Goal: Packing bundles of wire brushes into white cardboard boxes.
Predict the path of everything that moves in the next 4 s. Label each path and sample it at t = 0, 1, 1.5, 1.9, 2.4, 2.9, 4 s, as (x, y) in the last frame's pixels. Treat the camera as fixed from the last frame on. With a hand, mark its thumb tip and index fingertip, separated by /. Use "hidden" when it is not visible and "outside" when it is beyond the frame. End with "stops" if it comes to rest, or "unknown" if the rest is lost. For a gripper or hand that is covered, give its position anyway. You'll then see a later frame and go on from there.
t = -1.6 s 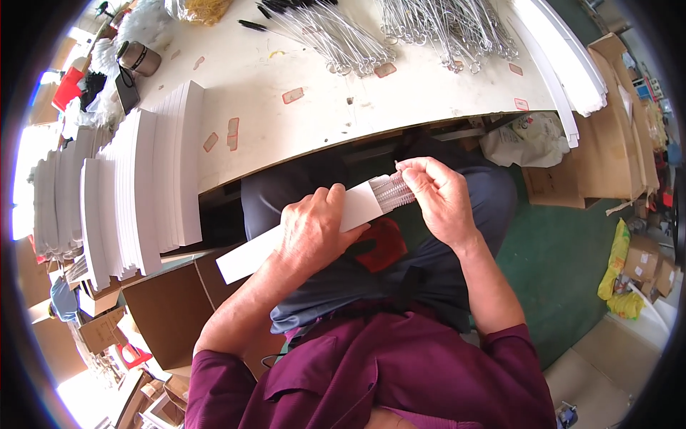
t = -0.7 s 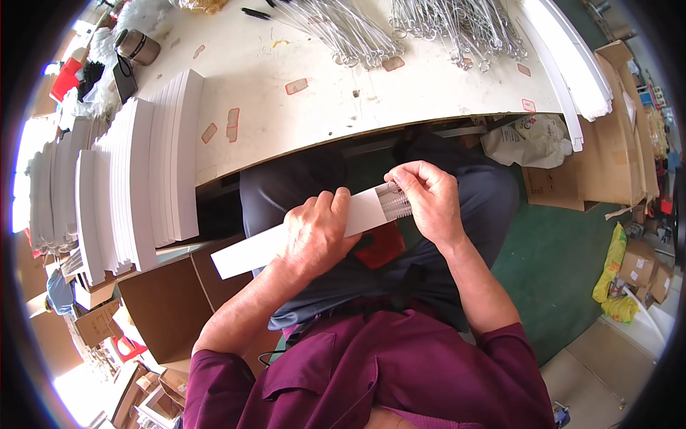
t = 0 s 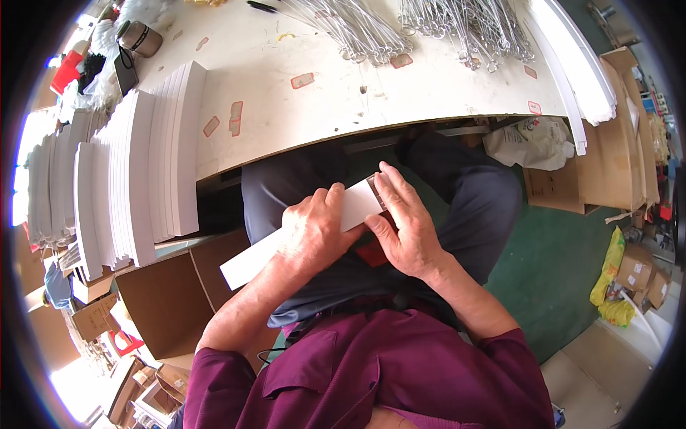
long white cardboard box: (302, 233) (322, 249) (324, 254) (325, 257) (325, 257) (325, 258) (319, 255)
left hand: (362, 226)/(340, 188) (366, 233)/(358, 181) (368, 236)/(366, 192) (370, 232)/(355, 196) (370, 232)/(356, 200) (364, 236)/(354, 203) (368, 233)/(350, 198)
right hand: (371, 214)/(380, 176) (391, 206)/(378, 180) (380, 206)/(376, 192) (371, 205)/(366, 201) (369, 200)/(371, 206) (372, 194)/(377, 210) (370, 206)/(368, 182)

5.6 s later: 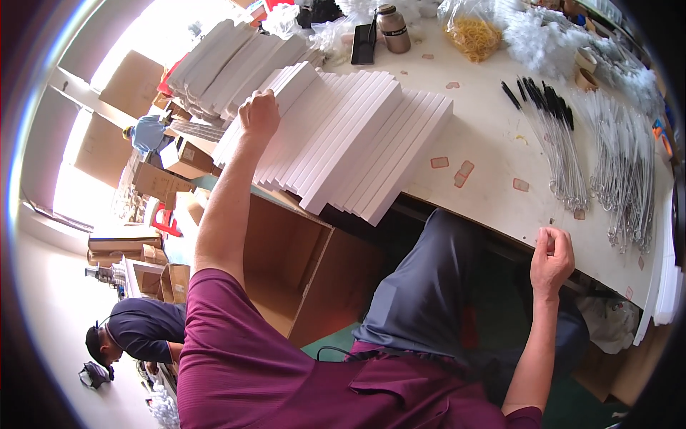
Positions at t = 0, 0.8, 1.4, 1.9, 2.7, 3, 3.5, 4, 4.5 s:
long white folding cardboard box: (656, 273) (656, 273) (654, 273) (660, 262) (540, 257) (529, 245) (510, 246) (512, 250) (516, 256)
left hand: (275, 104)/(269, 100) (496, 195)/(495, 170) (491, 194)/(497, 172) (490, 193)/(496, 172) (534, 283)/(570, 257) (527, 265)/(555, 241) (517, 268)/(545, 245) (522, 272)/(550, 252) (522, 279)/(546, 255)
right hand: (544, 229)/(546, 233) (546, 242)/(547, 242) (641, 315)/(652, 318) (635, 313)/(637, 314) (548, 303)/(574, 275) (567, 297)/(590, 281) (550, 286)/(560, 277) (558, 285)/(547, 282) (547, 294)/(575, 268)

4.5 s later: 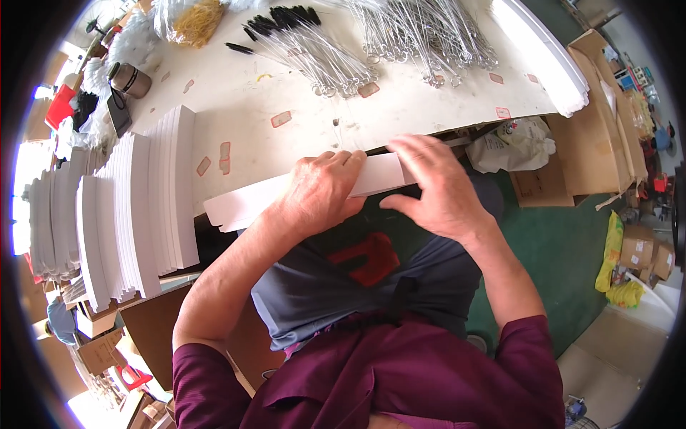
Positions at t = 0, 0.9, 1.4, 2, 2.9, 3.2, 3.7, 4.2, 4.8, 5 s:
long white folding cardboard box: (311, 190) (320, 175) (321, 155) (316, 138) (333, 158) (314, 225) (310, 240) (304, 260) (301, 270) (301, 271)
left hand: (355, 195)/(359, 155) (331, 198)/(324, 154) (325, 182)/(315, 141) (330, 162)/(309, 126) (282, 194)/(261, 160) (344, 223)/(332, 182) (335, 238)/(320, 199) (352, 237)/(342, 191) (357, 237)/(344, 199) (354, 235)/(336, 197)
right hand: (389, 190)/(398, 143) (384, 188)/(381, 146) (371, 169)/(362, 133) (365, 147)/(349, 117) (413, 149)/(403, 116) (379, 179)/(364, 159) (373, 199)/(371, 188) (360, 218)/(359, 220) (356, 219)/(355, 201) (357, 219)/(354, 206)

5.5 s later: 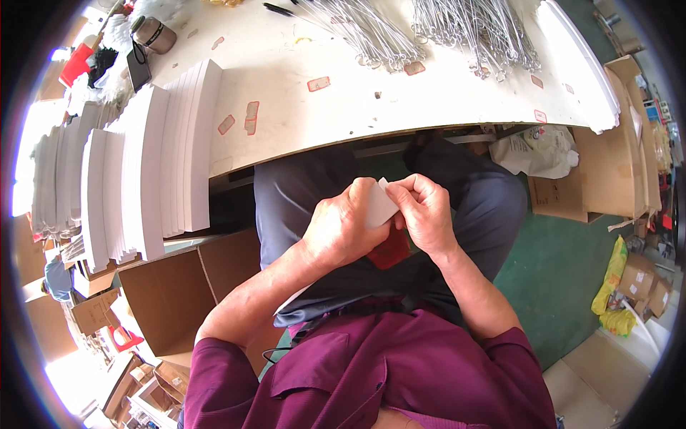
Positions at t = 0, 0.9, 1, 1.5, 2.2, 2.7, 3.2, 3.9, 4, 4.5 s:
long white folding cardboard box: (336, 245) (334, 244) (334, 244) (316, 189) (304, 111) (290, 84) (246, 72) (248, 107) stops
left hand: (386, 220)/(370, 184) (377, 220)/(365, 188) (377, 221)/(365, 190) (336, 203)/(339, 161) (310, 124)/(333, 98) (292, 109)/(324, 66) (271, 42)/(248, 36) (339, 77)/(324, 76) (353, 73)/(336, 77) (350, 75)/(343, 84)
right hand: (389, 186)/(387, 193) (372, 211)/(376, 184) (372, 214)/(376, 187) (419, 168)/(420, 141) (395, 160)/(395, 138) (378, 151)/(377, 132) (400, 107)/(404, 93) (371, 75)/(377, 79) (375, 73)/(377, 73) (409, 60)/(412, 46)

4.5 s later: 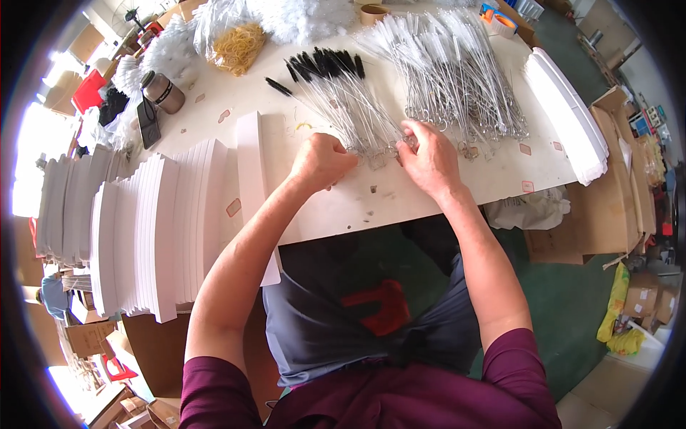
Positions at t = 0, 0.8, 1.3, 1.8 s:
small bunch of black-tipped wire brushes: (377, 105) (376, 108) (378, 107) (369, 76)
left hand: (348, 160)/(341, 169) (374, 150)/(350, 158) (388, 140)/(354, 149) (386, 136)/(361, 146)
right hand: (403, 142)/(406, 127) (397, 138)/(398, 142) (394, 132)/(396, 142) (391, 97)/(388, 122)

